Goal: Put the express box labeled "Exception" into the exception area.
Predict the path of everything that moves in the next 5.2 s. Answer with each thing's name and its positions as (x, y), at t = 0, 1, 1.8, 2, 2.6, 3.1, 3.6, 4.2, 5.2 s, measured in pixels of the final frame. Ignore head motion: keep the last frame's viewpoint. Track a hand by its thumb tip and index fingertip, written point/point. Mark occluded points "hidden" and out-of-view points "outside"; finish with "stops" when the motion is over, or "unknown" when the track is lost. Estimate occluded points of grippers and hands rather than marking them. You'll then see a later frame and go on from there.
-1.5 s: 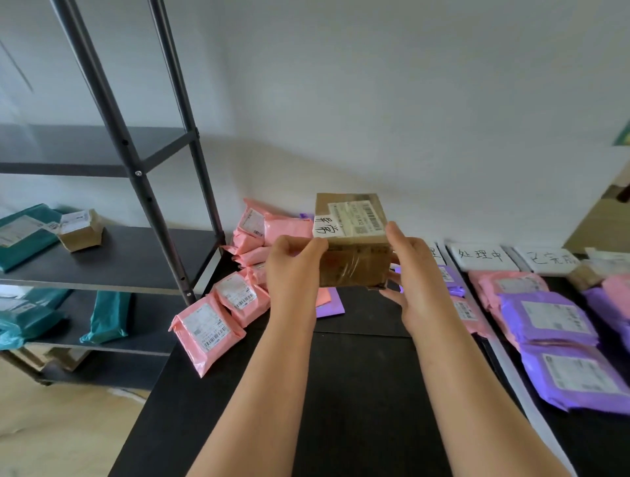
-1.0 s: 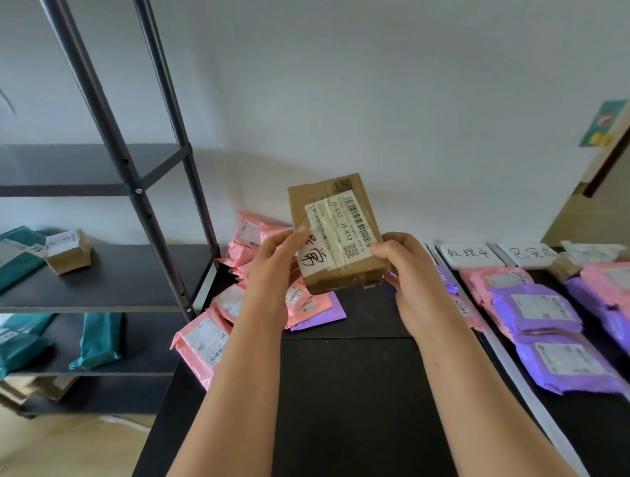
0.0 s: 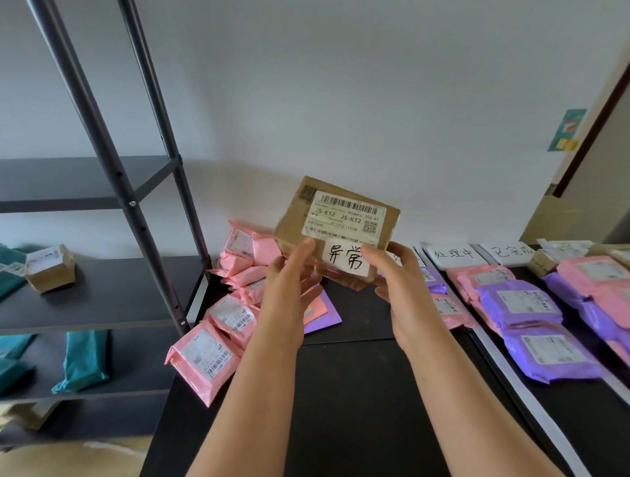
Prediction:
cardboard box with handwritten exception label: (337, 232) (330, 246) (327, 240) (325, 240) (332, 246) (403, 290) outside outside outside
left hand: (320, 241)/(310, 250) (285, 215)/(286, 221) (275, 215)/(280, 220) (280, 215)/(274, 222) (282, 220)/(270, 216) (361, 280)/(347, 265) (615, 382)/(544, 357) outside outside
right hand: (361, 246)/(373, 240) (400, 219)/(381, 242) (394, 220)/(371, 228) (397, 236)/(370, 231) (413, 250)/(391, 230) (476, 297)/(453, 281) outside outside outside

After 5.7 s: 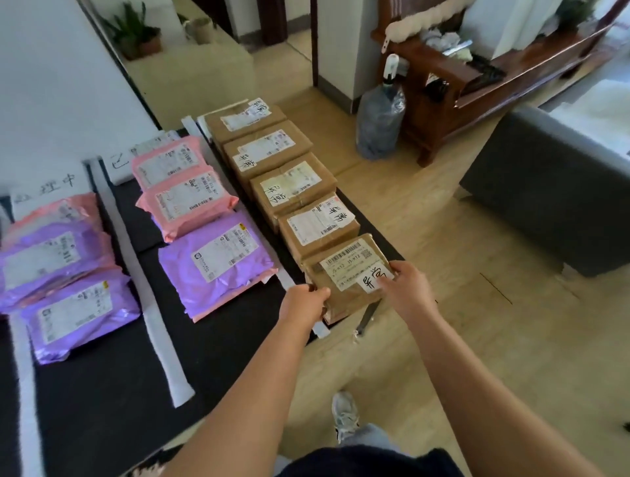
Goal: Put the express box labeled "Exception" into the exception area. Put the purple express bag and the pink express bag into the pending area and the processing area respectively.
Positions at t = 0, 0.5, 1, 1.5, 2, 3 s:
left hand: (328, 290)/(328, 297) (326, 287)/(317, 281) (255, 289)/(239, 280) outside outside outside
right hand: (382, 277)/(385, 265) (378, 273)/(382, 259) (318, 249)/(326, 229) (19, 468)/(51, 414) outside outside

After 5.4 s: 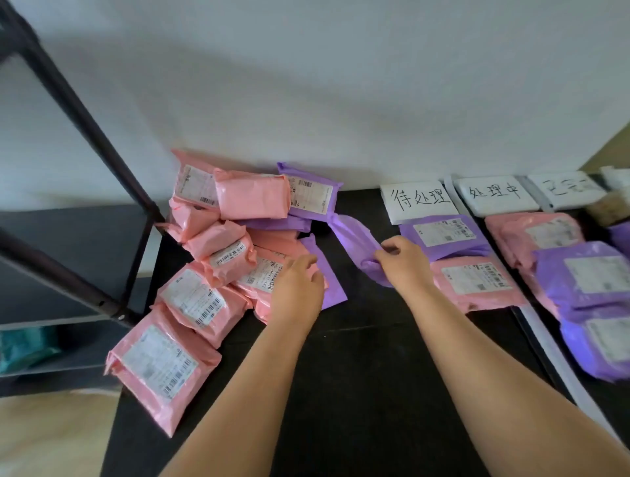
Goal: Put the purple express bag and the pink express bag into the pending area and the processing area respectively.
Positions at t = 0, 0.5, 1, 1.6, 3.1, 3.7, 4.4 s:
purple express bag: (360, 248) (312, 291) (275, 334) (280, 419) (457, 412) (412, 414) (413, 404)
left hand: (315, 270)/(316, 256) (285, 304)/(282, 294) (212, 355)/(211, 348) (198, 444)/(186, 397) (378, 409)/(355, 412) (325, 380)/(320, 398) (384, 465)/(368, 460)
right hand: (377, 254)/(380, 253) (350, 328)/(339, 319) (351, 370)/(325, 370) (372, 423)/(363, 403) (612, 379)/(572, 393) (499, 429)/(501, 424) outside/(520, 471)

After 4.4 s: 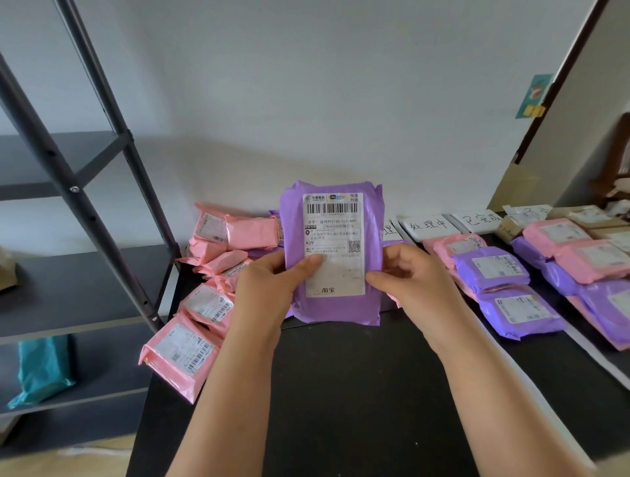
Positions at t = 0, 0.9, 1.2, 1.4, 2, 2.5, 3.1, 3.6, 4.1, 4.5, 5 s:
purple express bag: (333, 253) (382, 321) (449, 332) (511, 345) (583, 371) (563, 341) (525, 303) stops
left hand: (319, 257)/(314, 259) (356, 306)/(345, 311) (411, 318)/(388, 281) (474, 336)/(437, 310) (550, 366)/(530, 353) (534, 333)/(523, 327) (519, 305)/(505, 296) (525, 320)/(505, 300) (530, 314)/(498, 297) (488, 325)/(454, 305) (358, 369)/(338, 348)
right hand: (366, 273)/(368, 262) (411, 311)/(420, 305) (505, 329)/(515, 322) (597, 351)/(599, 347) outside (612, 348)/(627, 339) (566, 307)/(557, 291) (563, 316)/(550, 297) (565, 305)/(558, 287) (520, 313)/(514, 292) (414, 363)/(410, 335)

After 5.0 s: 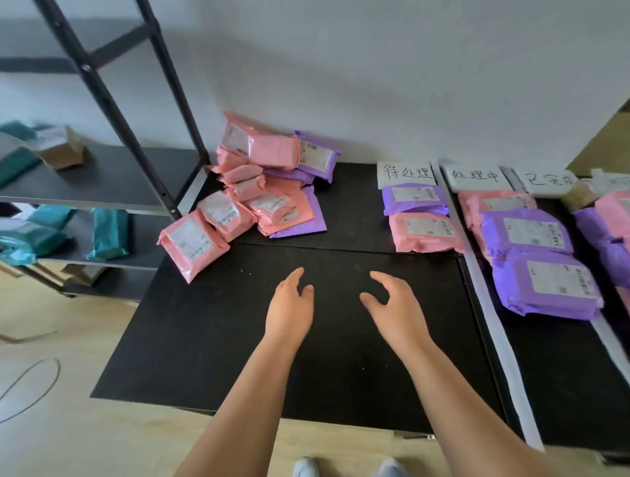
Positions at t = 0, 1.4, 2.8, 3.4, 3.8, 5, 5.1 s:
pink express bag: (193, 243) (201, 247) (273, 247) (289, 208) (296, 214) (303, 215) (305, 219)
left hand: (305, 283)/(297, 263) (177, 259)/(182, 253) (232, 226)/(237, 219) (244, 203)/(247, 201) (254, 208)/(252, 208) (241, 162)/(244, 172) (243, 167)/(242, 175)
right hand: (363, 292)/(372, 268) (205, 250)/(215, 241) (272, 218)/(265, 212) (294, 208)/(303, 201) (298, 213)/(303, 213) (298, 154)/(294, 152) (301, 157)/(295, 158)

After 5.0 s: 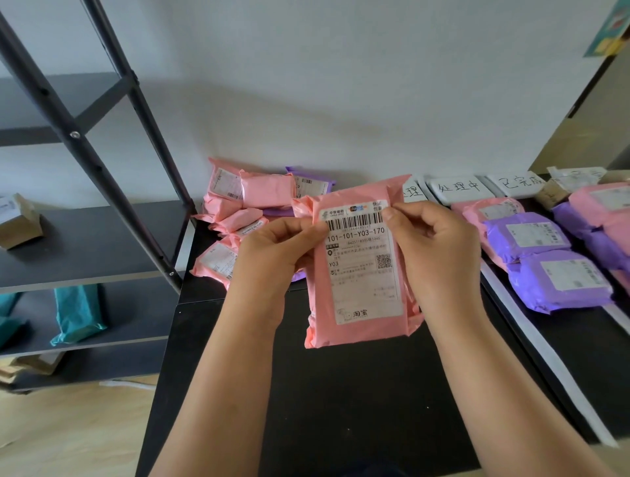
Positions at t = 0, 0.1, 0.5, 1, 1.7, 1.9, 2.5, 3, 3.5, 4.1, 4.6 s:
pink express bag: (360, 264) (363, 268) (366, 276) (377, 267) (348, 264) (349, 267) (363, 275) (413, 299) (448, 320) (490, 320) (592, 332)
left hand: (322, 227)/(322, 235) (327, 232)/(324, 241) (329, 237)/(330, 247) (342, 258)/(338, 266) (313, 250)/(315, 253) (315, 251)/(317, 254) (334, 266)/(336, 259) (380, 289)/(386, 282) (415, 292)/(422, 290) (433, 322)/(417, 302) (541, 331)/(554, 330)
right hand: (388, 210)/(385, 209) (390, 213)/(387, 215) (393, 219)/(387, 222) (415, 216)/(408, 224) (383, 242)/(387, 264) (376, 256)/(380, 276) (390, 280)/(393, 285) (449, 273)/(450, 253) (484, 289)/(484, 288) (565, 323)/(552, 321) outside

